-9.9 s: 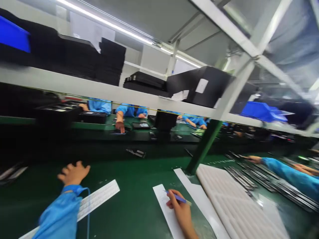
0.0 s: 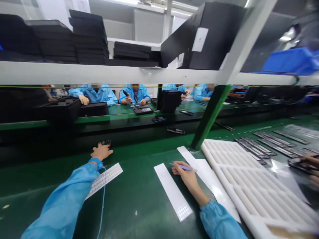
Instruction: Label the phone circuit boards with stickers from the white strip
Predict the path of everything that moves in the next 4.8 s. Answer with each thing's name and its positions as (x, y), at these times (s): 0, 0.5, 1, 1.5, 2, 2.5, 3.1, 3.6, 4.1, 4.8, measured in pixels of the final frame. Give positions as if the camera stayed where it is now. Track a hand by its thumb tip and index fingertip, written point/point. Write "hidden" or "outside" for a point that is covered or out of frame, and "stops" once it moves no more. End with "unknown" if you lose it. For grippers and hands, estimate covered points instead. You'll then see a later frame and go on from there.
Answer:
purple tweezers: (183, 167) (183, 169) (184, 170) (184, 169) (185, 169) (162, 183) (161, 186) (168, 183) (121, 162) (118, 164)
open phone with circuit board: (105, 145) (142, 195) (147, 217) stops
left hand: (112, 149)/(108, 144) (143, 220)/(150, 197) (167, 186)/(166, 172) unknown
right hand: (174, 162)/(173, 164) (171, 169)/(172, 169) (173, 171)/(173, 172) (172, 171)/(172, 172) (174, 169)/(174, 170) (149, 185)/(150, 185) (148, 189)/(148, 190) (154, 179)/(155, 182) (109, 168)/(112, 169) (108, 171)/(109, 171)

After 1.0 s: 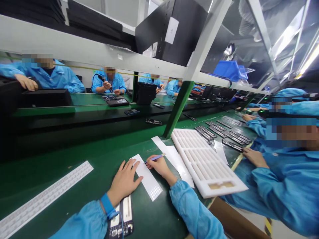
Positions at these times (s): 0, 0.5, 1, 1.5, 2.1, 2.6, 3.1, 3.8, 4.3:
purple tweezers: (157, 157) (156, 156) (157, 157) (136, 173) (135, 176) (142, 172) (90, 160) (86, 163) (86, 163)
right hand: (147, 160)/(147, 161) (146, 160)/(147, 161) (148, 158)/(148, 159) (123, 178)/(124, 177) (122, 182)/(123, 182) (128, 171)/(129, 173) (72, 170)/(78, 170) (72, 174)/(74, 173) (70, 173)/(75, 173)

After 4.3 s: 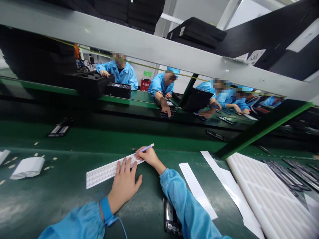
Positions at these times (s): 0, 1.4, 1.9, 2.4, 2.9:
purple tweezers: (146, 149) outside outside stops
left hand: (139, 174)/(136, 162) (165, 238)/(175, 228) (165, 238)/(178, 227) outside/(179, 229) outside/(177, 226)
right hand: (135, 152)/(136, 153) (189, 228)/(184, 227) (188, 228)/(183, 228) (187, 228)/(183, 227) (187, 231)/(183, 229)

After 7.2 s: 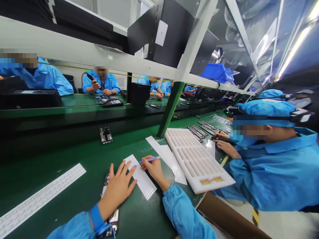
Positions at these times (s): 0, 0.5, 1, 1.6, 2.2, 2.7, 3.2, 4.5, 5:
purple tweezers: (150, 160) (150, 160) (151, 159) (125, 176) (124, 176) (98, 163) (78, 169) (115, 175) (130, 227)
left hand: (133, 179)/(135, 167) (135, 180)/(137, 169) (136, 179)/(137, 168) (108, 202)/(108, 178) (108, 202)/(110, 183) (77, 202)/(72, 185) (80, 207)/(74, 189) (78, 215)/(84, 198) outside
right hand: (142, 157)/(142, 160) (141, 159)/(141, 162) (142, 158)/(143, 160) (112, 176)/(116, 177) (113, 175)/(116, 178) (78, 171)/(84, 171) (62, 179)/(64, 179) (96, 180)/(101, 179) (112, 230)/(112, 231)

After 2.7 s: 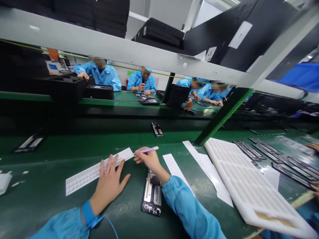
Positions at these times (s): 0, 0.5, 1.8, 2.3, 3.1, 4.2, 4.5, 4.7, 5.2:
purple tweezers: (147, 151) (129, 150) (163, 165) (174, 215) (174, 212) (179, 209) (173, 211) (172, 211) (172, 214)
left hand: (129, 175)/(125, 161) (130, 180)/(125, 165) (131, 185)/(134, 174) (138, 225)/(150, 215) (139, 226)/(151, 212) (139, 224)/(152, 208) (140, 224)/(151, 208) (139, 224)/(151, 210) (138, 222)/(150, 212)
right hand: (134, 152)/(135, 153) (119, 154)/(120, 155) (150, 164)/(150, 164) (159, 210)/(157, 210) (159, 206)/(157, 206) (164, 201)/(161, 199) (159, 206)/(157, 206) (158, 206)/(156, 208) (157, 208)/(155, 212)

